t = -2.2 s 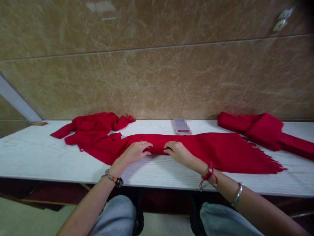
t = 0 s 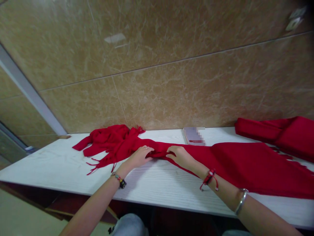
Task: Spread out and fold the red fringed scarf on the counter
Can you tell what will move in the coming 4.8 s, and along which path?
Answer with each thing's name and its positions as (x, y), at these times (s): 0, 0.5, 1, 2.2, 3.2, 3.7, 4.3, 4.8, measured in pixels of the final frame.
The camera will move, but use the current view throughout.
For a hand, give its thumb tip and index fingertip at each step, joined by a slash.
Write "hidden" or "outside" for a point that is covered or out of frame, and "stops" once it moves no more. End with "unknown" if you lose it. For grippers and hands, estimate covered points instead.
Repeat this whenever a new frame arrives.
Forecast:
red fringed scarf: (184, 153) (186, 155) (185, 157) (183, 159) (179, 168) (177, 166) (172, 165) (173, 165)
left hand: (152, 158)/(154, 152) (114, 148)/(117, 148) unknown
right hand: (167, 155)/(166, 156) (164, 166)/(165, 167) (166, 171)/(163, 174) (176, 175)/(172, 177) (157, 159)/(152, 154) (158, 151)/(157, 150) (152, 144)/(152, 143) (155, 146)/(152, 146)

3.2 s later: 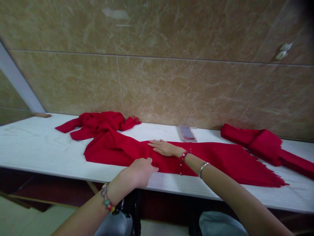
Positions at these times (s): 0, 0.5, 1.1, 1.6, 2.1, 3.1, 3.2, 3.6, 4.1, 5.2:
red fringed scarf: (174, 159) (172, 158) (169, 156) (169, 156) (171, 157) (170, 157) (167, 156) (168, 155) (166, 155) (167, 153)
left hand: (149, 176)/(157, 172) (148, 175)/(156, 171) (150, 176)/(155, 173) (149, 178)/(154, 173) (149, 176)/(156, 171) (163, 154)/(164, 151) (168, 157)/(165, 146) (175, 158)/(166, 142) (178, 150)/(173, 141) (211, 167)/(203, 152)
right hand: (154, 150)/(148, 145) (154, 143)/(153, 142) (150, 136)/(149, 135) (151, 138)/(148, 137) (150, 136)/(149, 135) (169, 149)/(167, 140) (171, 153)/(170, 144) (185, 154)/(184, 145) (210, 154)/(207, 148) (228, 151)/(224, 145)

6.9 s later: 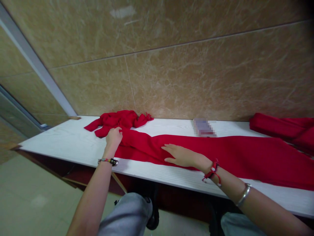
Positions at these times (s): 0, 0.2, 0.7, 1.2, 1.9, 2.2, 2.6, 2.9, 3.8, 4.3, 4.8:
red fringed scarf: (186, 151) (186, 152) (184, 150) (184, 148) (184, 148) (188, 140) (230, 133) (252, 144) (239, 156) (228, 159) (223, 162)
left hand: (121, 132)/(121, 130) (113, 131)/(115, 129) (169, 137)/(170, 136) (183, 135)/(183, 135) (184, 135)/(186, 135) (189, 126)/(190, 125) (237, 107)/(240, 104) (269, 112)/(275, 109) (276, 131)/(281, 129) (227, 141)/(225, 134) (175, 145)/(177, 138)
right hand: (166, 158)/(162, 147) (165, 160)/(161, 150) (191, 167)/(188, 159) (198, 168)/(194, 167) (191, 164)/(190, 168) (202, 155)/(201, 159) outside/(296, 138) outside outside (295, 154)/(275, 147) (208, 158)/(201, 153)

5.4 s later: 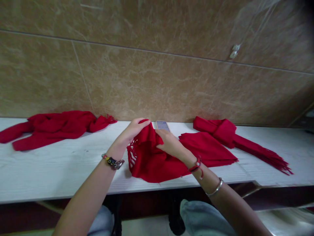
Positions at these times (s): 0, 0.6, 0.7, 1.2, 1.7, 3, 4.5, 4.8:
red fringed scarf: (172, 159) (176, 153) (177, 153) (176, 146) (173, 154) (169, 153) (180, 152) (180, 151)
left hand: (151, 122)/(150, 124) (146, 125)/(147, 130) (146, 137)/(147, 136) (127, 124)/(128, 123) (130, 135)/(129, 136) (137, 137)/(133, 138) (133, 141)/(136, 141) (154, 169)/(155, 154)
right hand: (157, 143)/(153, 133) (169, 130)/(163, 127) (173, 129)/(167, 126) (163, 125)/(158, 124) (163, 138)/(159, 135) (191, 138)/(187, 132) (176, 155)/(164, 152) (175, 158)/(165, 157)

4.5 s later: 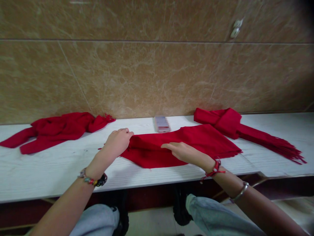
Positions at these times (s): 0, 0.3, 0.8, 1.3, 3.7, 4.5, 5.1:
red fringed scarf: (177, 147) (176, 146) (178, 142) (176, 144) (168, 146) (169, 148) (161, 149)
left hand: (128, 139)/(132, 139) (151, 165)/(152, 150) (134, 140)/(138, 140) (140, 167)/(145, 151) unknown
right hand: (173, 151)/(161, 148) (172, 154)/(161, 153) (172, 158)/(165, 159) (171, 157)/(162, 153) (216, 153)/(210, 153) (217, 144)/(213, 135) (181, 129)/(179, 129)

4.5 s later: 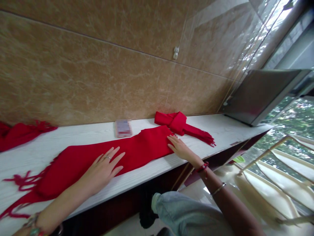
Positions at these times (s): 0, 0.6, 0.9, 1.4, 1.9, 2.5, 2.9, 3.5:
red fringed scarf: (129, 154) (121, 157) (119, 158) (123, 154) (135, 152) (132, 153) (133, 152) (137, 150)
left hand: (119, 167)/(123, 155) (90, 144)/(93, 139) (84, 148)/(82, 149) (74, 142)/(75, 143) (65, 156)/(69, 153) (62, 159)/(70, 155) (73, 152)/(74, 150) (74, 149)/(81, 145)
right hand: (170, 143)/(167, 136) (141, 133)/(139, 133) (142, 135)/(141, 135) (145, 132)/(142, 132) (82, 161)/(80, 157) (78, 165)/(79, 168) (67, 160)/(79, 161) (92, 150)/(94, 150)

